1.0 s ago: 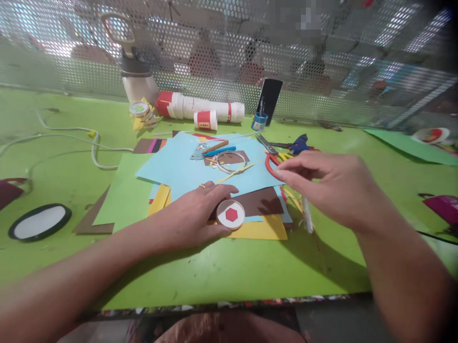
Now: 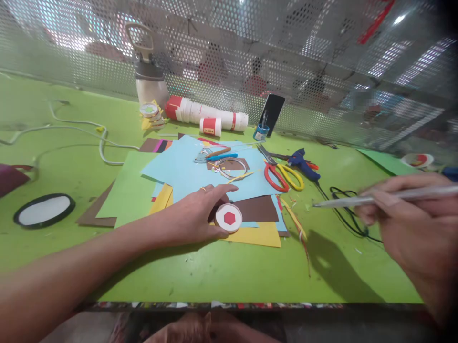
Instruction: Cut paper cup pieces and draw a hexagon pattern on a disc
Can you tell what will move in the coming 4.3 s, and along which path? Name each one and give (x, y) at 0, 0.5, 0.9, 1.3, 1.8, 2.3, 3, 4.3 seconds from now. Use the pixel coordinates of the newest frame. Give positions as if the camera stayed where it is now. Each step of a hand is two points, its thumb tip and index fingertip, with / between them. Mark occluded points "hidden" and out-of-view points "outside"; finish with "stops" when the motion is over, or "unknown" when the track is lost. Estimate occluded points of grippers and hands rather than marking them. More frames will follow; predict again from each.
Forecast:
clear silver pen: (295, 211) (289, 201) (285, 208) (285, 207) (278, 221) (280, 219) (304, 213) (263, 230)
left hand: (230, 229)/(236, 191) (227, 228)/(237, 189) (226, 229)/(237, 191) (228, 229)/(238, 191) (228, 230)/(237, 192) (228, 229)/(236, 193) (226, 227)/(227, 207) (227, 227)/(228, 208)

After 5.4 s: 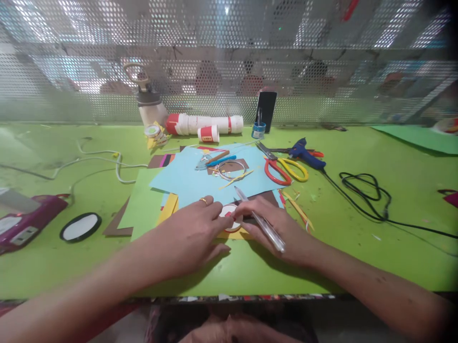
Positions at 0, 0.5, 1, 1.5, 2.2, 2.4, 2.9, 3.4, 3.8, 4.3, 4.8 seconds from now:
clear silver pen: (260, 220) (284, 201) (287, 180) (264, 194) (261, 193) (259, 193) (249, 188) stops
left hand: (227, 247)/(232, 227) (227, 248)/(232, 227) (221, 247)/(231, 227) (210, 247)/(230, 222) (210, 250)/(231, 221) (210, 245)/(231, 220) (217, 250)/(231, 221) (219, 257)/(231, 225) (219, 256)/(231, 217) (214, 246)/(231, 216) (211, 245)/(231, 214)
right hand: (246, 225)/(235, 218) (262, 198)/(251, 183) (252, 188)/(252, 202) (236, 204)/(238, 206) (235, 204)/(236, 210) (233, 205)/(234, 211) (229, 200)/(234, 213) stops

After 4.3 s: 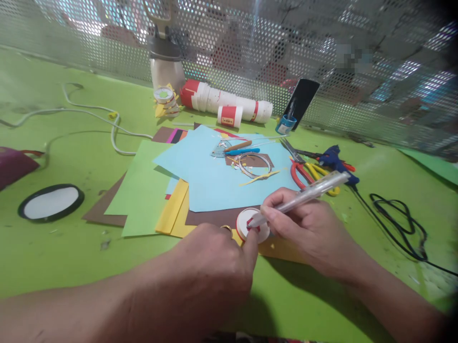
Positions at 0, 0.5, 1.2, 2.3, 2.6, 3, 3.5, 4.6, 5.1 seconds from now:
clear silver pen: (299, 199) (296, 198) (298, 197) (299, 198) (300, 197) (300, 196) (301, 196) (308, 196) (305, 197)
right hand: (264, 209)/(267, 225) (263, 209)/(267, 224) (262, 204)/(265, 220) (262, 204)/(264, 221) (263, 203)/(265, 220) (263, 203)/(267, 220) (265, 202)/(269, 219) (272, 197)/(274, 214) (270, 200)/(272, 216)

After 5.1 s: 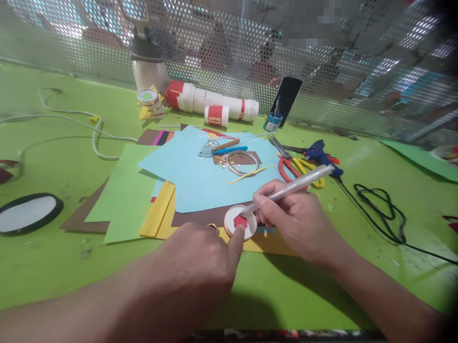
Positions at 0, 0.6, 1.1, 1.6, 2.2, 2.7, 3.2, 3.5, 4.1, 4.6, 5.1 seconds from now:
clear silver pen: (287, 191) (288, 191) (290, 191) (295, 192) (297, 195) (300, 195) (299, 198) (301, 197) (299, 201) (299, 202) (304, 207)
left hand: (216, 252)/(241, 227) (214, 250)/(242, 226) (210, 249)/(240, 227) (210, 253)/(240, 229) (217, 247)/(237, 231) (229, 233)/(239, 233) (227, 228)/(238, 236) (225, 229)/(241, 235) (226, 230)/(243, 231) (229, 229)/(239, 235) (225, 229)/(242, 233)
right hand: (255, 196)/(257, 212) (254, 196)/(257, 211) (258, 197)/(261, 213) (262, 198)/(266, 215) (265, 199)/(268, 217) (265, 199)/(271, 217) (264, 205)/(266, 221) (265, 204)/(269, 220) (265, 208)/(267, 224) (265, 208)/(268, 225) (264, 218)/(266, 232)

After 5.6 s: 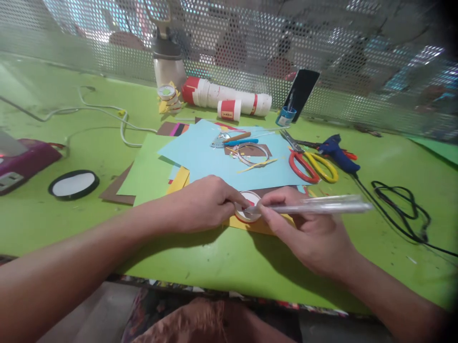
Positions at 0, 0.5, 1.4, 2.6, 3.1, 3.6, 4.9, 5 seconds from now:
clear silver pen: (308, 208) (309, 216) (308, 212) (315, 206) (324, 201) (317, 200) stops
right hand: (262, 209)/(257, 212) (261, 213)/(256, 210) (262, 213)/(257, 213) (269, 206)/(264, 214) (275, 204)/(272, 214) (271, 205)/(267, 214) (273, 203)/(271, 211) (273, 204)/(271, 211)

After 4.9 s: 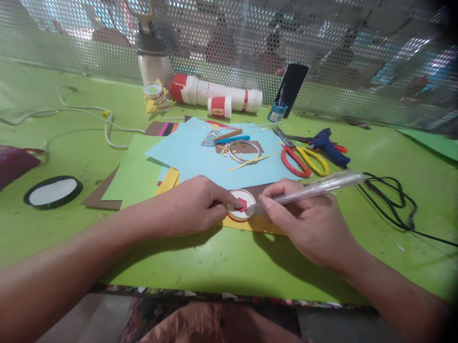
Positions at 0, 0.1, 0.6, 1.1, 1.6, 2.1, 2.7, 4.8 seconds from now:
white paper disc: (241, 205) (241, 205) (241, 205) (242, 205) (241, 206) (242, 184) (248, 176) (240, 180)
red paper hexagon: (242, 205) (241, 205) (242, 204) (242, 205) (240, 206) (241, 184) (258, 167) hidden
clear silver pen: (306, 193) (304, 194) (320, 182) (305, 195) (275, 187) (265, 191) stops
left hand: (225, 208)/(244, 212) (224, 208)/(244, 213) (224, 208)/(242, 211) (228, 196)/(232, 180) (246, 220)/(243, 198) (235, 197)/(248, 175) (236, 186)/(265, 151) (249, 191)/(233, 170)
right hand: (264, 200)/(262, 209) (263, 201)/(262, 209) (273, 187)/(272, 196) (273, 183)/(263, 180) (273, 180)/(258, 169) (273, 169)/(257, 166) (265, 183)/(257, 178) unknown

